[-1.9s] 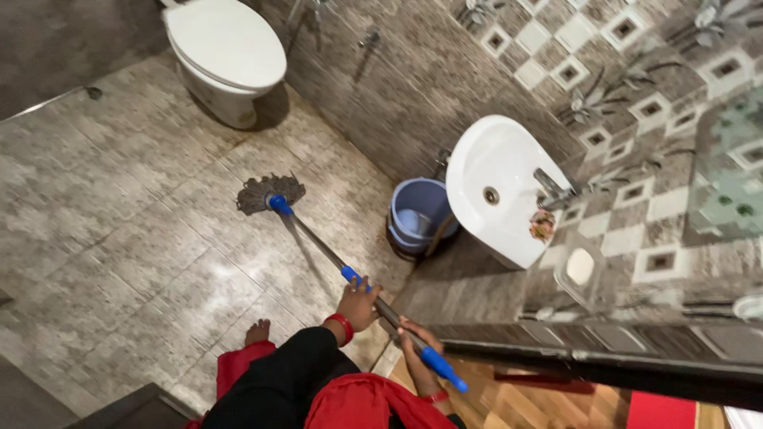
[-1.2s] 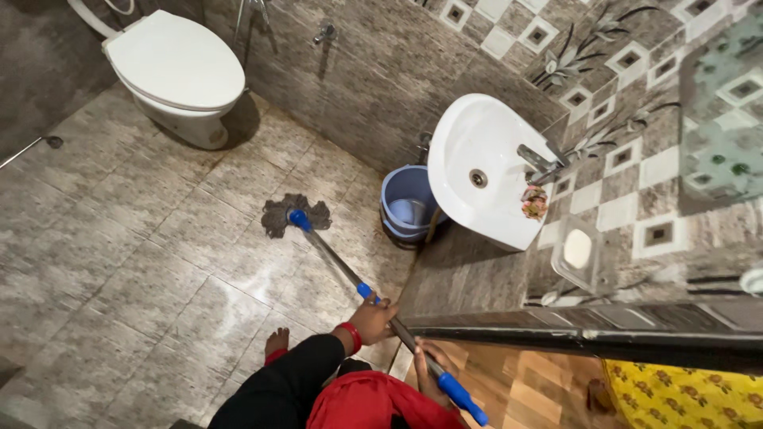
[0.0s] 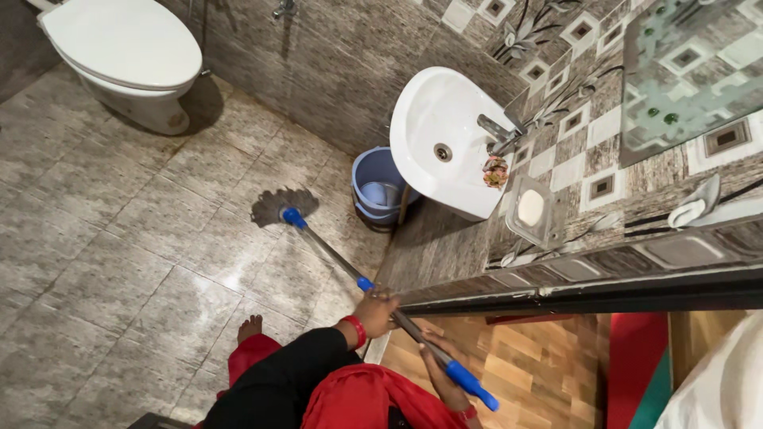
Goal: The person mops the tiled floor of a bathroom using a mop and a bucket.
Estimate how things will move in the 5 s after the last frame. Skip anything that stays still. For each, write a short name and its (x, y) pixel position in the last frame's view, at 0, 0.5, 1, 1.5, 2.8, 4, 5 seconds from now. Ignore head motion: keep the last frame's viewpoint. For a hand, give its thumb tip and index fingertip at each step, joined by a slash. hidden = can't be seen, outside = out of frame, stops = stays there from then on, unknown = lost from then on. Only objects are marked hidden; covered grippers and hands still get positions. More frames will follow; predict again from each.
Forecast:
string mop with blue and steel handle: (364, 284) (369, 289) (330, 232) (327, 260) (271, 204) (243, 253) (278, 323)
left hand: (399, 325)/(397, 303) (405, 336)/(405, 315) (359, 271)/(357, 255) (366, 296)/(360, 279) (300, 228)/(296, 219) (288, 272)/(282, 258) (334, 317)/(321, 309)
right hand: (433, 348)/(436, 339) (428, 341)/(430, 338) (382, 282)/(380, 281) (384, 302)/(386, 302) (302, 248)/(300, 245) (295, 290)/(289, 284) (349, 344)/(344, 341)

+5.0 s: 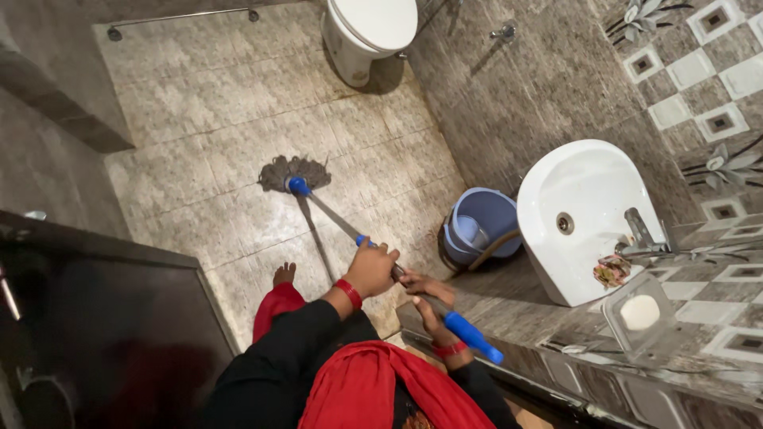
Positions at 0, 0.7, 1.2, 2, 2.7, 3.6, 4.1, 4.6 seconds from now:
string mop with blue and steel handle: (361, 241) (326, 186) (295, 153) (315, 250) (262, 159) (286, 244) (266, 206) (243, 165)
left hand: (398, 274)/(392, 261) (353, 224)/(354, 208) (321, 188)/(320, 175) (355, 277)/(349, 264) (297, 188)/(293, 178) (326, 267)/(320, 255) (304, 234)/(300, 223) (278, 196)/(273, 181)
right hand: (413, 296)/(409, 291) (366, 234)/(363, 232) (318, 208)/(318, 201) (374, 298)/(368, 297) (306, 200)/(300, 194) (341, 291)/(334, 286) (318, 250)/(311, 247) (283, 211)/(276, 206)

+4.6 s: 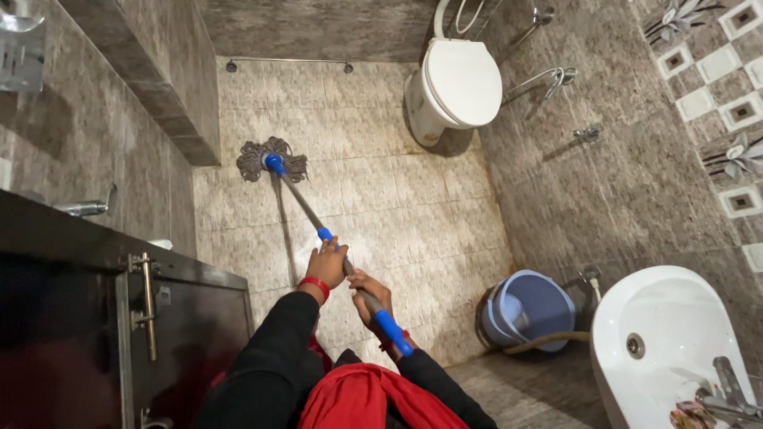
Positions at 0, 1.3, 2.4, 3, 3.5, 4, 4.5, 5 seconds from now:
string mop with blue and steel handle: (324, 235) (369, 267) (429, 343) (408, 273) (402, 261) (449, 340) (441, 323) (409, 271)
left hand: (346, 266)/(344, 249) (384, 299)/(391, 284) (444, 383)/(452, 364) (414, 308)/(423, 296) (408, 293)/(410, 286) (466, 381)/(464, 372) (454, 366)/(457, 359) (415, 306)/(418, 302)
right hand: (357, 293)/(352, 287) (402, 334)/(398, 327) outside/(472, 423) (430, 344)/(430, 335) (420, 329)/(420, 321) (495, 422)/(493, 414) (484, 401)/(485, 398) (422, 334)/(422, 328)

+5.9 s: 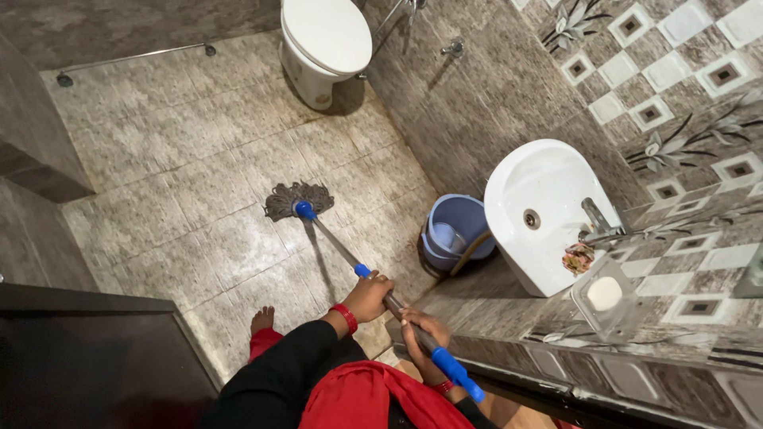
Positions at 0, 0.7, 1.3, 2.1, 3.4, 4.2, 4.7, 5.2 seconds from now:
string mop with blue and steel handle: (361, 271) (318, 214) (366, 267) (366, 227) (405, 280) (353, 222) (375, 243) (406, 263)
left hand: (386, 302)/(388, 293) (335, 247)/(337, 241) (387, 302)/(393, 290) (381, 260)/(383, 255) (425, 323)/(431, 306) (362, 262)/(366, 256) (385, 283)/(388, 272) (419, 309)/(422, 298)
right hand: (405, 323)/(405, 318) (333, 261)/(334, 254) (405, 328)/(405, 322) (395, 275)/(396, 267) (449, 332)/(450, 328) (368, 273)/(368, 266) (396, 300)/(395, 291) (446, 316)/(447, 316)

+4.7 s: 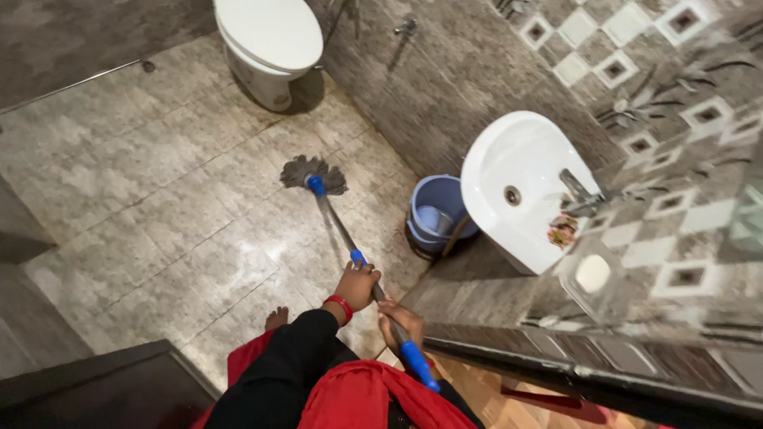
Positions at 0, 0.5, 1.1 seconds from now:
string mop with blue and steel handle: (356, 256) (391, 274) (348, 247)
left hand: (374, 292)/(376, 280) (411, 315)/(413, 303) (362, 284)/(363, 277)
right hand: (384, 314)/(382, 306) (436, 326)/(437, 326) (371, 303)/(369, 298)

